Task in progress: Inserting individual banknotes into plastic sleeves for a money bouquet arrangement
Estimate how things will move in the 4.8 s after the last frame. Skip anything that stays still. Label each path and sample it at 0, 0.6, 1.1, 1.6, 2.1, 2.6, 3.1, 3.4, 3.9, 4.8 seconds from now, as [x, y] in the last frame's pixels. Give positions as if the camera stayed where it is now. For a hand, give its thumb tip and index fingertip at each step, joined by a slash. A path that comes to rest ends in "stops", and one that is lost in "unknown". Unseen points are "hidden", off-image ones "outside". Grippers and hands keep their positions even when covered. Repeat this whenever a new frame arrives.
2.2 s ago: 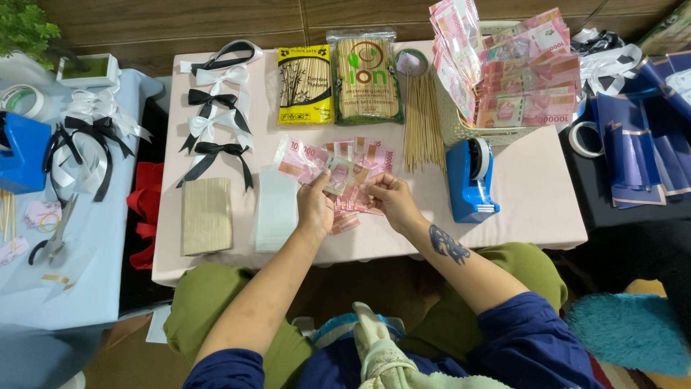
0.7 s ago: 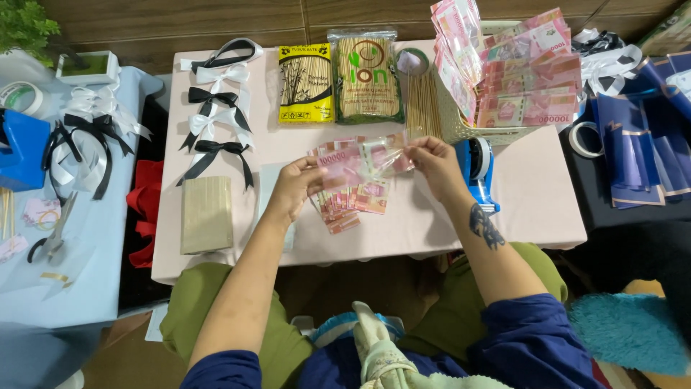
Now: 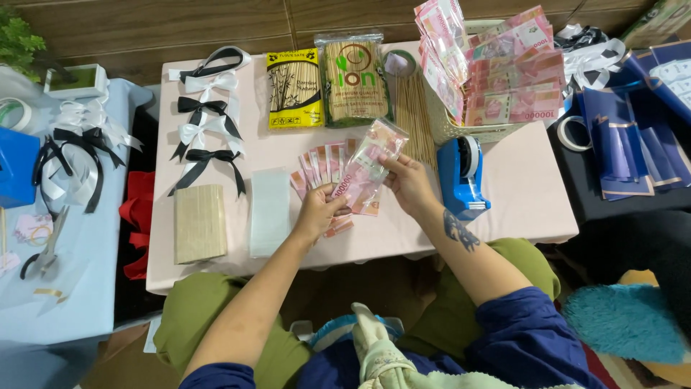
pink banknote in clear plastic sleeve: [368, 166] [358, 193] [354, 194] [350, 192] [355, 196] [357, 196] [353, 205] [352, 204] [360, 176] [361, 187]
left hand: [348, 199]/[349, 190] [341, 179]/[331, 168] [335, 177]/[341, 162] [340, 179]/[342, 171] [345, 176]/[349, 172] [345, 168]/[347, 161] [347, 166]/[350, 162] [342, 169]/[344, 156] [371, 195]/[355, 161] [345, 207]/[346, 200]
right hand: [379, 157]/[378, 155] [368, 173]/[367, 172] [364, 174]/[364, 161] [368, 175]/[368, 168] [355, 181]/[355, 170] [363, 174]/[365, 170] [370, 178]/[370, 174] [371, 179]/[371, 177] [371, 163]/[372, 164] [388, 171]/[386, 168]

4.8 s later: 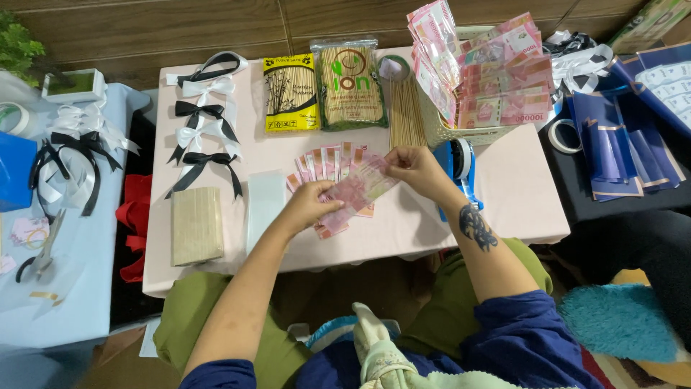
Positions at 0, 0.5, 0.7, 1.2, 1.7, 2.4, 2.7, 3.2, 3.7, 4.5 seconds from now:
pink banknote in clear plastic sleeve: [357, 188] [328, 178] [325, 164] [309, 185] [323, 174] [337, 184] [335, 187] stops
bamboo skewer: hidden hidden hidden hidden hidden hidden hidden [404, 143] [383, 157] hidden
left hand: [341, 207]/[342, 201] [294, 155]/[294, 151] [310, 158]/[312, 156] [276, 152]/[291, 148] [327, 179]/[324, 177] [339, 190]/[327, 180] [335, 195]/[320, 177] [330, 200]/[312, 178] [318, 202]/[311, 188] [330, 210]/[327, 191]
right hand: [383, 172]/[381, 169] [367, 185]/[368, 183] [358, 186]/[360, 186] [339, 207]/[343, 207] [347, 191]/[350, 195] [393, 149]/[401, 153] [404, 147]/[407, 155] [404, 172]/[406, 177] [390, 188]/[393, 194] [409, 150]/[413, 154]

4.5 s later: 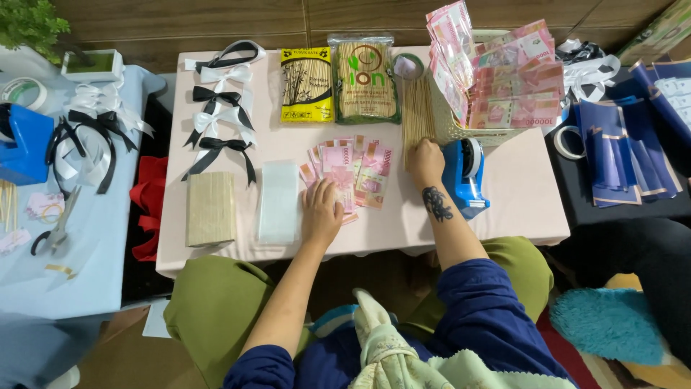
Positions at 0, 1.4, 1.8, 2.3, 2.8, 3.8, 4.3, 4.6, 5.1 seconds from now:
bamboo skewer: hidden [357, 217] [341, 204] stops
left hand: [338, 203]/[336, 184] [321, 201]/[324, 183] [332, 202]/[339, 189] [341, 208]/[342, 193] [336, 208]/[344, 194] [341, 212]/[343, 196] stops
right hand: [416, 149]/[421, 153] [358, 231]/[357, 236] [344, 235]/[348, 241] [417, 195]/[418, 201] [491, 189]/[498, 188] [480, 200]/[478, 199] [480, 207]/[485, 212] [478, 213]/[484, 218] [479, 214]/[479, 217]

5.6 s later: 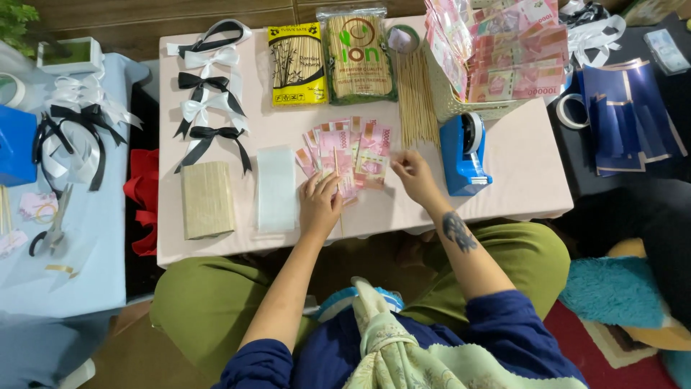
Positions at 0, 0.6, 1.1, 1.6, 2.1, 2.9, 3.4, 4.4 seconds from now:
piece of clear tape: [393, 163] [337, 144] [334, 143] [335, 144] hidden hidden hidden hidden
left hand: [339, 194]/[341, 178] [341, 192]/[341, 177] [340, 192]/[340, 177] [340, 191]/[340, 177] [339, 191]/[339, 178] [331, 189]/[330, 171] [333, 206]/[327, 190] [326, 208]/[329, 195]
right hand: [393, 162]/[395, 162] [342, 149]/[342, 147] [338, 146]/[341, 145] [339, 144]/[338, 139] [335, 157]/[331, 153] [492, 171]/[495, 166] [483, 174]/[479, 173] [476, 189]/[477, 192]

